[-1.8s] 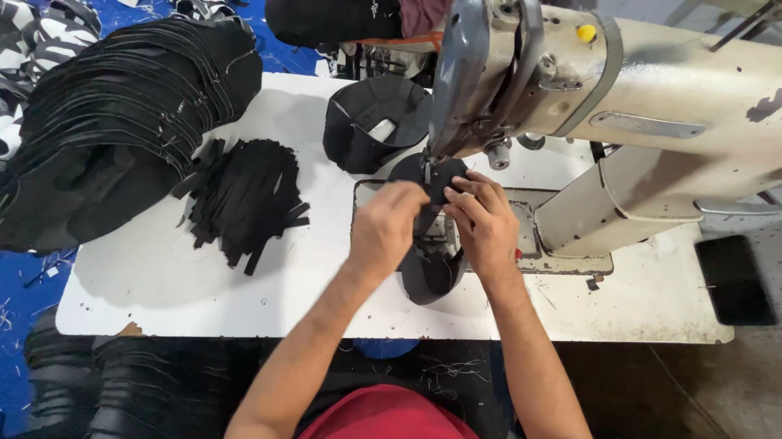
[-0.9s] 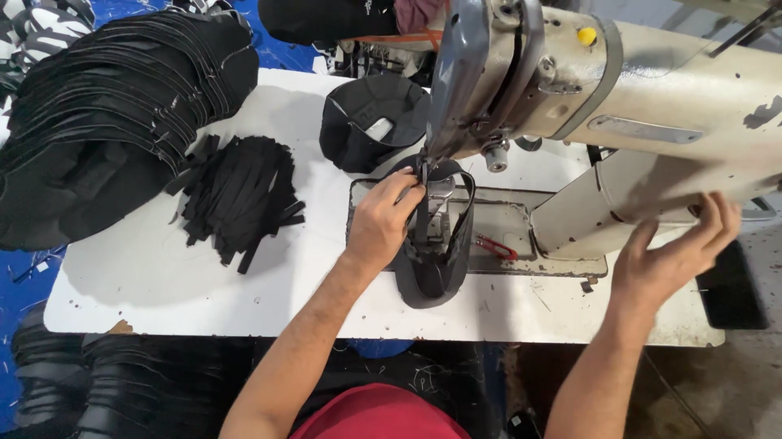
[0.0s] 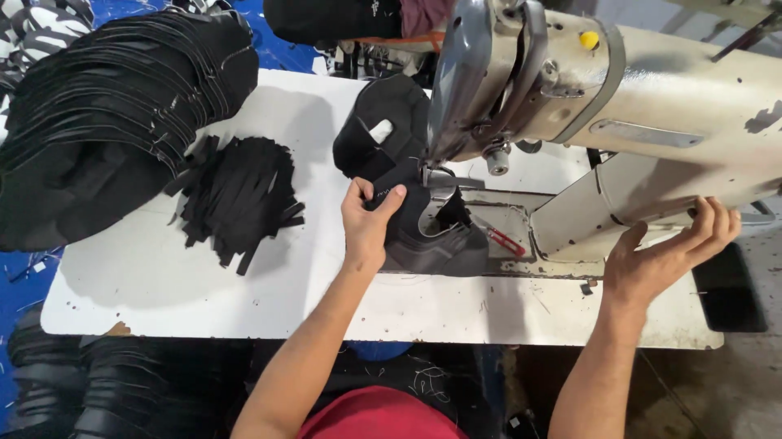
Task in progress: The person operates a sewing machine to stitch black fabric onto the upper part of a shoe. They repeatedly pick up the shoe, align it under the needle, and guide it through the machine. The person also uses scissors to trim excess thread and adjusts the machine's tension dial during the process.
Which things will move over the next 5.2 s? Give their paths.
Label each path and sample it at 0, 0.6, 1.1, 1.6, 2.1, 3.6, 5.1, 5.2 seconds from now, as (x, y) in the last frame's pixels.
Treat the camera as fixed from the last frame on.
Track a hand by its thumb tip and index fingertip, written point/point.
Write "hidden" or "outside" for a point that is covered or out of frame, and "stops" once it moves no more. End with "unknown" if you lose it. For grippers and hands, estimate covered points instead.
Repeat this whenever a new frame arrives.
black shoe upper: (422, 226) (441, 238) (441, 238) (441, 238) (441, 238) (441, 238) (422, 176) (422, 170)
red thread snips: (501, 239) (501, 239) (501, 239) (523, 238) (509, 278) (518, 256) hidden hidden
left hand: (401, 189)/(371, 199) (367, 324)/(374, 327) (473, 380)/(468, 376) (417, 368)/(424, 393) (430, 366)/(434, 396) (377, 244)/(364, 212) (404, 211)/(416, 174) (405, 203)/(414, 174)
right hand: (644, 241)/(697, 204) (621, 237)/(679, 211) (473, 331)/(455, 330) (511, 236)/(510, 230) (482, 285)/(501, 280) (490, 293)/(520, 264) (467, 212)/(444, 168) (469, 198)/(448, 160)

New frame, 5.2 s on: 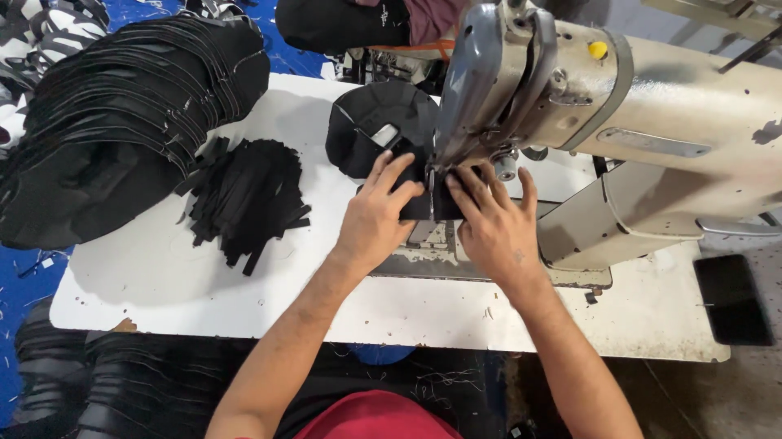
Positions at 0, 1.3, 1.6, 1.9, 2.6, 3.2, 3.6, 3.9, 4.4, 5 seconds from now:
black shoe upper: (428, 189) (412, 157) (412, 157) (412, 157) (412, 157) (412, 157) (424, 110) (425, 107) (376, 126) hidden
black shoe upper: hidden (106, 258) (375, 301) (390, 265) (423, 238) (426, 223) (423, 231) stops
red thread snips: hidden (515, 285) (515, 285) (515, 285) (515, 285) (527, 264) (537, 247) (524, 237) (496, 215) (472, 266)
left hand: (410, 220)/(420, 191) (59, 325)/(28, 345) (309, 274)/(283, 257) (427, 328)/(412, 305) (425, 198)/(415, 188) (420, 166)/(413, 155) (430, 150)/(411, 109) (435, 144)/(415, 111) (368, 164)/(345, 164) (330, 227)/(332, 214)
right hand: (475, 217)/(454, 178) (447, 298)/(438, 292) (461, 312)/(448, 296) (444, 315)/(453, 297) (459, 207)/(469, 193) (508, 249)/(518, 240) (537, 250)/(535, 248) (508, 168)/(505, 158) (493, 223)/(501, 220) (481, 273)/(488, 259)

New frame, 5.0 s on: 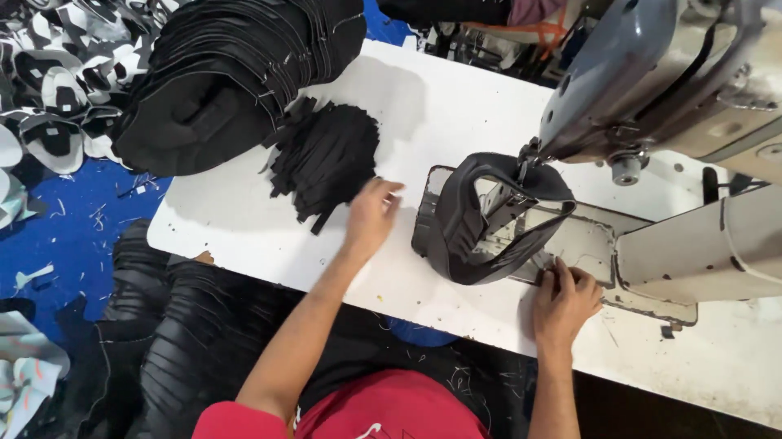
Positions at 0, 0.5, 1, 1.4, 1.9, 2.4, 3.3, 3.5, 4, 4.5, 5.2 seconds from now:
black shoe upper: (495, 217) (495, 217) (495, 217) (511, 218) (502, 225) (501, 224) (501, 225) (500, 226) (500, 229) (494, 233) (496, 240)
red thread snips: (545, 262) (557, 264) (618, 289) stops
black fabric strip: hidden (370, 182) (416, 194) (472, 208) (495, 212) (506, 215) (503, 222) (499, 224) (511, 210) (519, 203) (568, 181)
left hand: (398, 198)/(401, 185) (370, 187)/(364, 177) (466, 236)/(468, 230) (447, 212)/(449, 217) (489, 202)/(482, 200) (510, 191)/(500, 187) (512, 183)/(487, 183) (511, 181)/(485, 183) (493, 193)/(508, 182) (494, 204)/(508, 195) (491, 151)/(499, 137)
right hand: (546, 273)/(557, 260) (551, 272)/(556, 260) (534, 238)/(599, 211) (576, 234)/(637, 193) (552, 224)/(531, 199) (535, 208)/(534, 201) (528, 208)/(528, 202) (530, 206)/(527, 197) (528, 207)/(532, 191) (531, 197)/(535, 178) outside

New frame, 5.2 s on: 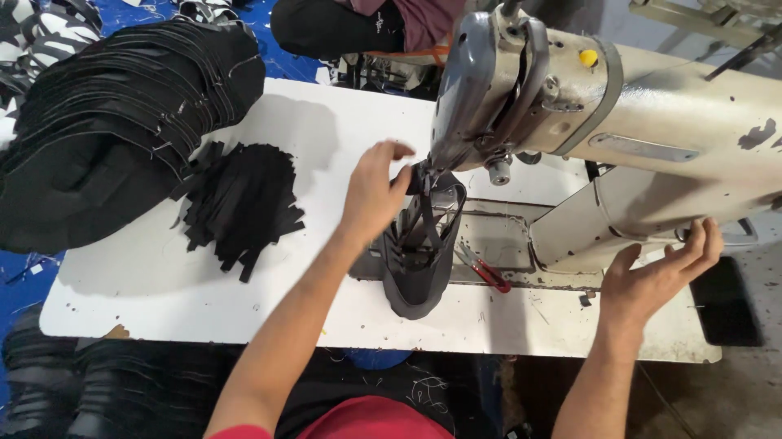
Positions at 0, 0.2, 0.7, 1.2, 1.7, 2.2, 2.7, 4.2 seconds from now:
black shoe upper: (422, 244) (410, 244) (417, 222) (423, 222) (428, 218) (431, 200) (434, 178) (405, 132)
left hand: (402, 164)/(407, 151) (414, 169)/(407, 153) (394, 195)/(375, 201) (369, 208)/(371, 175) (413, 248)/(427, 205) (412, 230)/(426, 193) (419, 218)/(419, 189) (307, 274)/(288, 259)
right hand: (642, 251)/(692, 227) (639, 243)/(693, 220) (641, 252)/(690, 214) (635, 254)/(698, 219) (443, 267)/(456, 217) (460, 234)/(446, 193) (468, 225)/(458, 187) (440, 323)/(437, 311)

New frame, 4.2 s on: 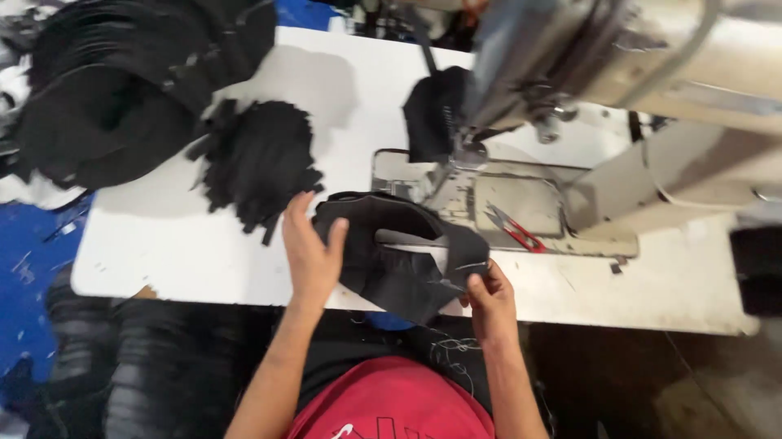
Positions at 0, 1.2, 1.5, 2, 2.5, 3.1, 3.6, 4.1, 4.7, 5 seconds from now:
black shoe upper: (437, 113) (437, 113) (437, 113) (452, 45) (454, 36) (454, 19) (425, 9) stops
black shoe upper: (401, 256) (453, 163) (450, 158) (445, 148) (445, 148) (445, 148) (445, 148) (445, 148) (452, 158) (453, 152)
red thread snips: (516, 230) (516, 230) (516, 230) (566, 158) hidden hidden (494, 208) (522, 227) stops
black fabric strip: hidden hidden hidden hidden hidden hidden hidden (441, 207) (401, 191) (452, 166)
left hand: (335, 218)/(316, 203) (444, 117)/(436, 112) (439, 99)/(426, 89) (454, 81)/(438, 36) (454, 77)/(437, 34) (450, 60)/(430, 22) (322, 157)/(320, 150) (431, 207)/(432, 200) (396, 182)/(395, 188) (463, 157)/(452, 155)
right hand: (469, 274)/(466, 262) (487, 129)/(493, 139) (523, 164)/(521, 168) (569, 168)/(564, 163) (572, 79)/(565, 30) (524, 65)/(510, 48) (500, 224)/(505, 217) (478, 192)/(543, 158) (529, 189)/(505, 152) (506, 172)/(480, 152)

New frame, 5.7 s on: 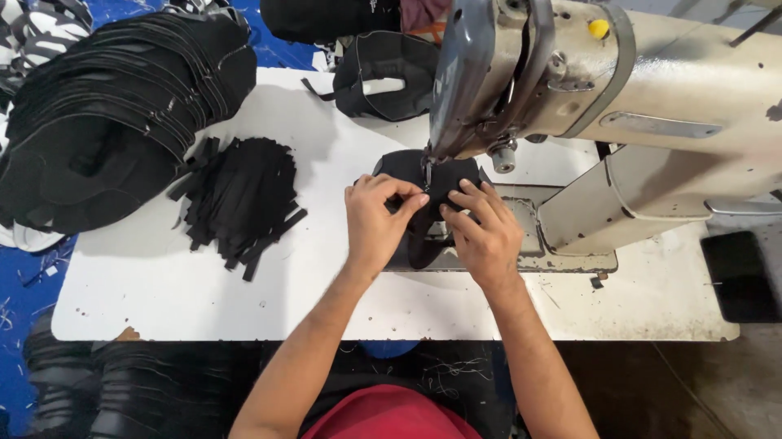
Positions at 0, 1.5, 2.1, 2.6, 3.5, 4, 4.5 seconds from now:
black shoe upper: (428, 201) (420, 200) (427, 247) (416, 245) (424, 230) (437, 214) (434, 206)
black fabric strip: (419, 226) (428, 243) (426, 233) (439, 225) stops
left hand: (428, 201)/(419, 198) (417, 224)/(427, 211) (413, 216)/(421, 204) (413, 174)/(406, 157) (366, 212)/(360, 189) (413, 251)/(428, 216) (414, 250)/(428, 206)
right hand: (448, 214)/(447, 210) (447, 204)/(449, 191) (643, 211)/(675, 187) (655, 244)/(717, 213) (650, 254)/(708, 225) (451, 269)/(456, 220) (460, 251)/(451, 203)

